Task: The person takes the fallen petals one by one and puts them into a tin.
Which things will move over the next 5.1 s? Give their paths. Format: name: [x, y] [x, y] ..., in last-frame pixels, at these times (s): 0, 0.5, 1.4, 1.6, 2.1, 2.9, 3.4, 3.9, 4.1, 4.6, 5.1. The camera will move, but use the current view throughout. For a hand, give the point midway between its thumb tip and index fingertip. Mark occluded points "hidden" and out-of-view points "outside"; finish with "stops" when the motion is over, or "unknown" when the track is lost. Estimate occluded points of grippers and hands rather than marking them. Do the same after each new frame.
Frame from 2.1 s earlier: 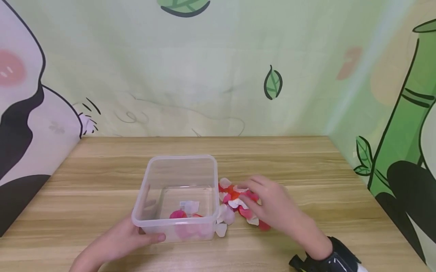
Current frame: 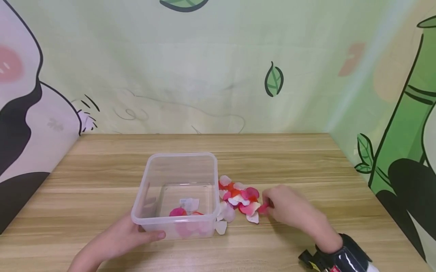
deep pink round petal: [262, 209] [264, 199] [241, 184] [233, 186] [220, 188] [190, 188] stops
right hand: [259, 205] [262, 195] [241, 183] [234, 184] [221, 185] [211, 191] [229, 181] [244, 196] [248, 201] stops

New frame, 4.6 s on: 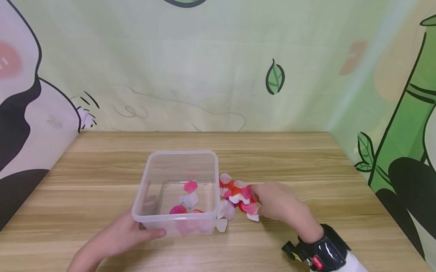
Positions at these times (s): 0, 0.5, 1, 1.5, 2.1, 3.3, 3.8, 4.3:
pink and cream petal: [251, 209] [250, 207] [248, 199] [248, 192] [234, 179] [207, 193] [205, 202] [205, 202]
right hand: [250, 201] [250, 199] [252, 192] [249, 187] [238, 177] [214, 187] [216, 182] [231, 185]

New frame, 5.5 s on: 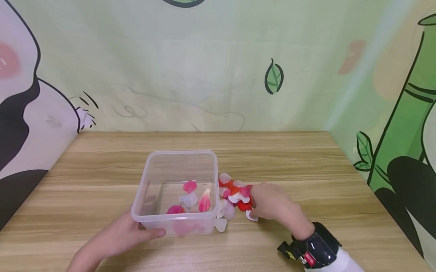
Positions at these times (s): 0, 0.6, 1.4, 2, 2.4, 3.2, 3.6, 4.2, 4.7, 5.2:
white petal: [251, 215] [255, 214] [254, 193] [241, 179] [227, 176] [207, 193] [204, 224] stops
red petal: [245, 206] [245, 206] [245, 206] [245, 206] [245, 206] [245, 206] [245, 206] [245, 206] [245, 206] [255, 209]
right hand: [250, 206] [253, 201] [253, 187] [241, 176] [229, 175] [211, 189] [212, 189] [232, 186] [247, 194] [251, 202]

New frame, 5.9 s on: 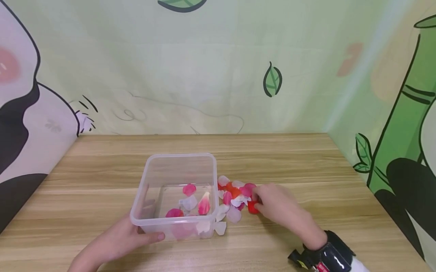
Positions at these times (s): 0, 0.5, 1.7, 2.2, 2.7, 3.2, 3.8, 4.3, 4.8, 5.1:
red petal: [253, 207] [243, 192] [209, 196] [198, 228] stops
right hand: [250, 200] [241, 189] [212, 192] [215, 188] [228, 186] [232, 203] [233, 212] [234, 210] [231, 212] [232, 208]

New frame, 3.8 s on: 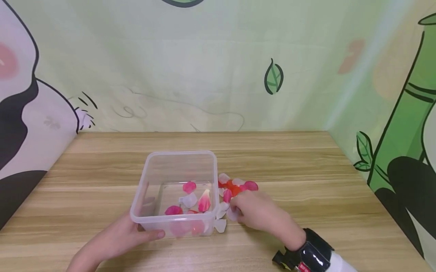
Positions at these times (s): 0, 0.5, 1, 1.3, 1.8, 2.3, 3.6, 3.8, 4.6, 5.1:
pale pink petal: [233, 213] [232, 214] [231, 213] [231, 207] [230, 197] [229, 187] [222, 179] [219, 182] [202, 194] [194, 204]
right hand: [233, 210] [234, 208] [231, 210] [232, 206] [230, 197] [229, 187] [224, 181] [220, 183] [213, 189] [228, 200]

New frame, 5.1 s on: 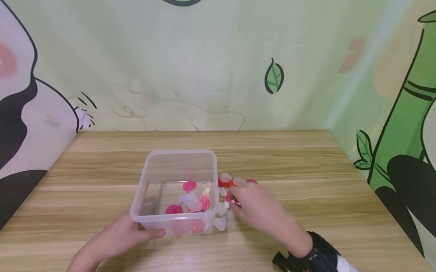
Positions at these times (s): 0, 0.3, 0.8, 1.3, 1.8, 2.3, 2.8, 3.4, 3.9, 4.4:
thin pale pink petal: [230, 219] [230, 219] [230, 219] [230, 219] [233, 209] [232, 188] [222, 182] [205, 200] hidden hidden
right hand: [228, 199] [229, 208] [224, 210] [227, 206] [231, 197] [230, 184] [222, 180] [209, 194] [215, 187] [231, 182]

